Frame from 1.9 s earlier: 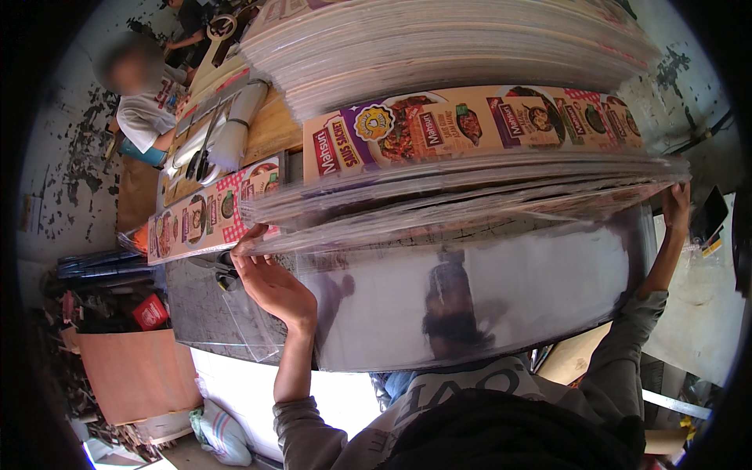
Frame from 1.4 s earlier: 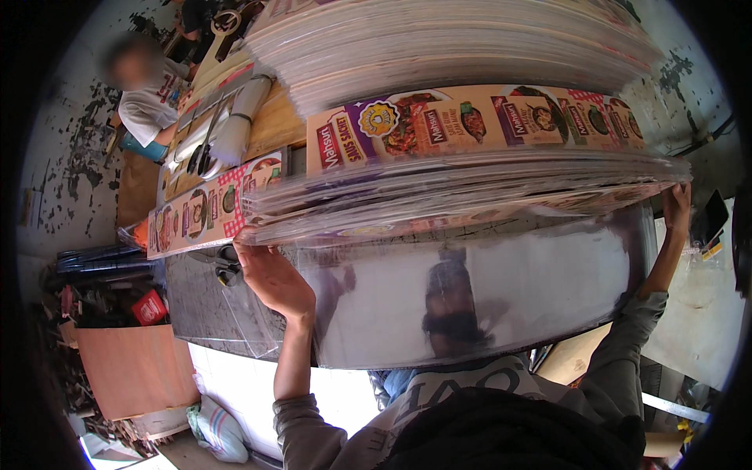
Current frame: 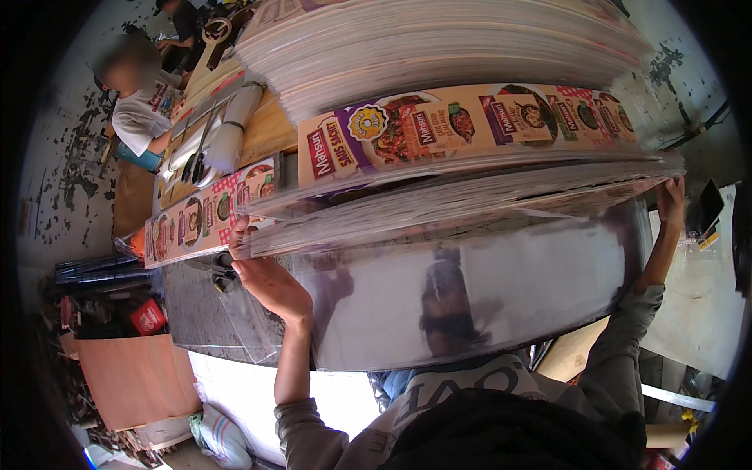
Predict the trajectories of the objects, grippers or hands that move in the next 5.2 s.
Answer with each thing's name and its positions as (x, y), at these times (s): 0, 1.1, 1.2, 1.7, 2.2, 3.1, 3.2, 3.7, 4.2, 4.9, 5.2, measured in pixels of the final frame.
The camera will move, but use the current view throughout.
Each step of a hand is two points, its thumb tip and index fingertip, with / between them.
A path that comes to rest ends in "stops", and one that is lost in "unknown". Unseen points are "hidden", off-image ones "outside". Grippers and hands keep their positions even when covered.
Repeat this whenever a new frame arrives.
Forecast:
thick bundle of plastic-wrapped printed cards: (464, 195) (470, 192) (471, 190) (471, 184) (477, 105) outside stops
left hand: (231, 265)/(239, 224) (271, 262)/(248, 223) (292, 245)/(247, 220) (302, 247)/(285, 223) (230, 203)/(218, 166) (169, 46)/(185, 44) (149, 103)/(169, 89) (328, 345)/(303, 305) (321, 334)/(301, 306) (307, 260)/(271, 233) (288, 222)/(257, 186)
right hand: (671, 179)/(666, 154) (670, 179)/(664, 150) (670, 178)/(665, 150) (640, 176)/(644, 161) (669, 140)/(666, 118) unknown

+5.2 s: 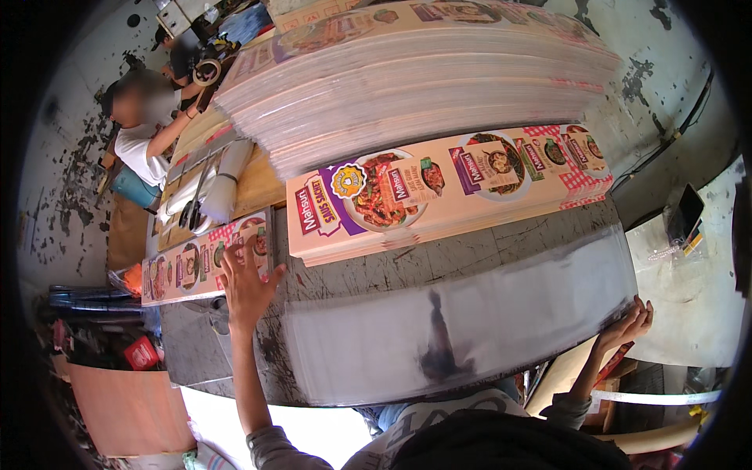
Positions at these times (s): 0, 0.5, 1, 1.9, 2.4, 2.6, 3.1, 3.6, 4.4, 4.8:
thin bundle of plastic-wrapped printed cards: (203, 261) (201, 259) (196, 262) (264, 224) (431, 217) (436, 223) (436, 226) (413, 237) (414, 247) (412, 248)
left hand: (279, 271)/(250, 237) (261, 251)/(261, 236) (255, 262)/(252, 251) (172, 304)/(177, 291) (258, 258)/(245, 239) (280, 273)/(259, 253) (284, 280)/(237, 266) (284, 298)/(247, 273) (282, 302)/(263, 291) (287, 303)/(258, 282)
right hand: (639, 310)/(640, 298) (602, 237)/(591, 225) (240, 235)/(238, 247) (314, 203)/(310, 185) (614, 206)/(611, 176) (617, 197)/(614, 174) (629, 194)/(620, 168) (634, 189)/(627, 177) (638, 192)/(632, 189) (638, 187)/(633, 184)

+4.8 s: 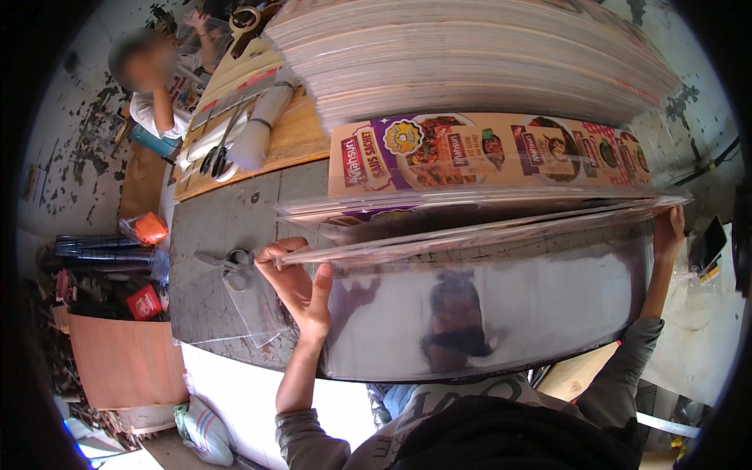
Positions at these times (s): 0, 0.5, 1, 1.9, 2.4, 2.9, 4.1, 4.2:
thin bundle of plastic-wrapped printed cards: (479, 222) (483, 222) (484, 224) (483, 227) (483, 226) (491, 230) (497, 204) (499, 198)
left hand: (320, 266)/(289, 240) (316, 259)/(283, 234) (312, 260)/(291, 233) (315, 265)/(283, 234) (316, 268)/(294, 237) (331, 271)/(301, 238) (296, 240)/(287, 218) (286, 233)/(278, 210)
right hand: (674, 206)/(670, 202) (674, 210)/(670, 197) (673, 216)/(668, 195) (674, 216)/(670, 195) (673, 215)/(669, 193) (679, 223)/(668, 186) (649, 214)/(653, 200) (656, 208)/(659, 194)

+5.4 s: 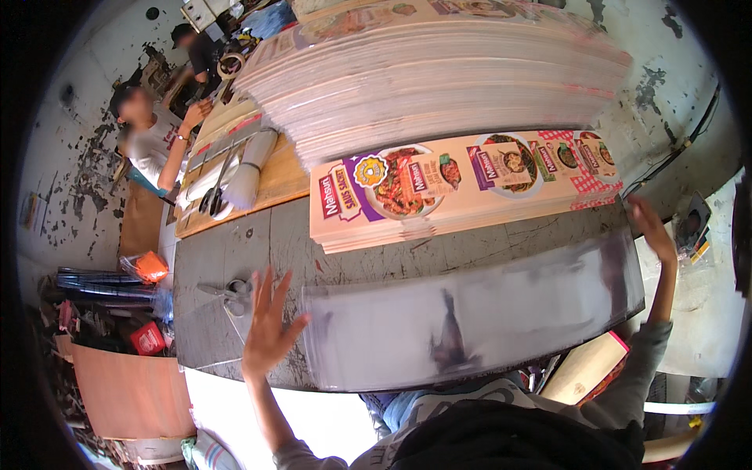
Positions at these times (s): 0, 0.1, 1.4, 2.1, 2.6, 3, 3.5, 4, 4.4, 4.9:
stack of clear plastic sleeves: (476, 323) (476, 323) (476, 323) (476, 323) (471, 322) (470, 324) (474, 321) (468, 326) (455, 327) (459, 334)
single clear plastic sleeve: (237, 335) (243, 330) (399, 326) (424, 317) (465, 326) hidden hidden hidden hidden hidden
left hand: (312, 315)/(282, 268) (300, 349)/(263, 316) (310, 348)/(287, 333) (256, 353)/(254, 364) (325, 344)/(294, 326) (313, 347)/(294, 328) (311, 339)/(304, 333) (308, 336)/(303, 331) (293, 333)/(285, 312) (295, 360)/(292, 331)
right hand: (637, 207)/(631, 196) (637, 250)/(635, 234) (456, 360)/(470, 315) (561, 321)/(563, 315) (634, 269)/(635, 261) (638, 258)/(639, 259) (634, 251)/(638, 266) (630, 264)/(636, 258) (612, 283)/(614, 257) (623, 276)/(620, 262)

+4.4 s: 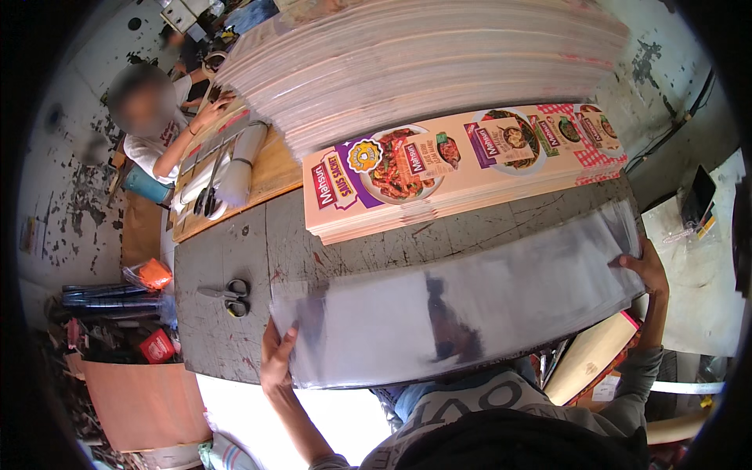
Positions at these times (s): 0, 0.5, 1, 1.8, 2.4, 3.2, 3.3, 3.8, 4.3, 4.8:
stack of clear plastic sleeves: (464, 313) (468, 320) (470, 309) (472, 241) (469, 282) (478, 237) (478, 235) (481, 217) (483, 230) (485, 271)
left hand: (296, 329)/(287, 308) (300, 356)/(296, 327) (312, 333)/(310, 322) (257, 323)/(240, 303) (291, 308)/(259, 269) (293, 298)/(272, 279) (290, 296)/(271, 280) (272, 302)/(254, 283) (300, 302)/(280, 282) (327, 296)/(319, 283)
right hand: (621, 260)/(622, 233) (633, 253)/(628, 238) (623, 265)/(623, 227) (660, 234)/(661, 214) (637, 237)/(644, 214) (648, 232)/(659, 202) (652, 237)/(662, 208) (655, 232)/(662, 209) (641, 225)/(644, 209) (640, 222)/(641, 203)

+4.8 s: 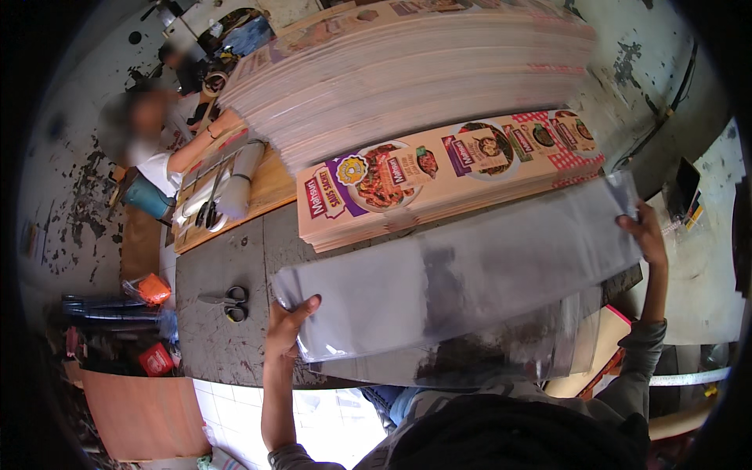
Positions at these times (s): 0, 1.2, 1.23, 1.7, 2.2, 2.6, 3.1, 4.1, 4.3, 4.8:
stack of clear plastic sleeves: (464, 273) (460, 275) (461, 274) (459, 268) (455, 269) (458, 271) (460, 275) (446, 258) (449, 224) (450, 235)
single clear plastic sleeve: hidden hidden hidden hidden (505, 98) (527, 219) (505, 237) hidden hidden hidden
left hand: (318, 300)/(311, 290) (304, 286)/(306, 289) (305, 284)/(306, 287) (300, 275)/(299, 269) (280, 276)/(304, 271) (287, 286)/(294, 283) (287, 289)/(294, 287) (284, 293)/(270, 275) (273, 282)/(264, 265) (289, 289)/(277, 271)

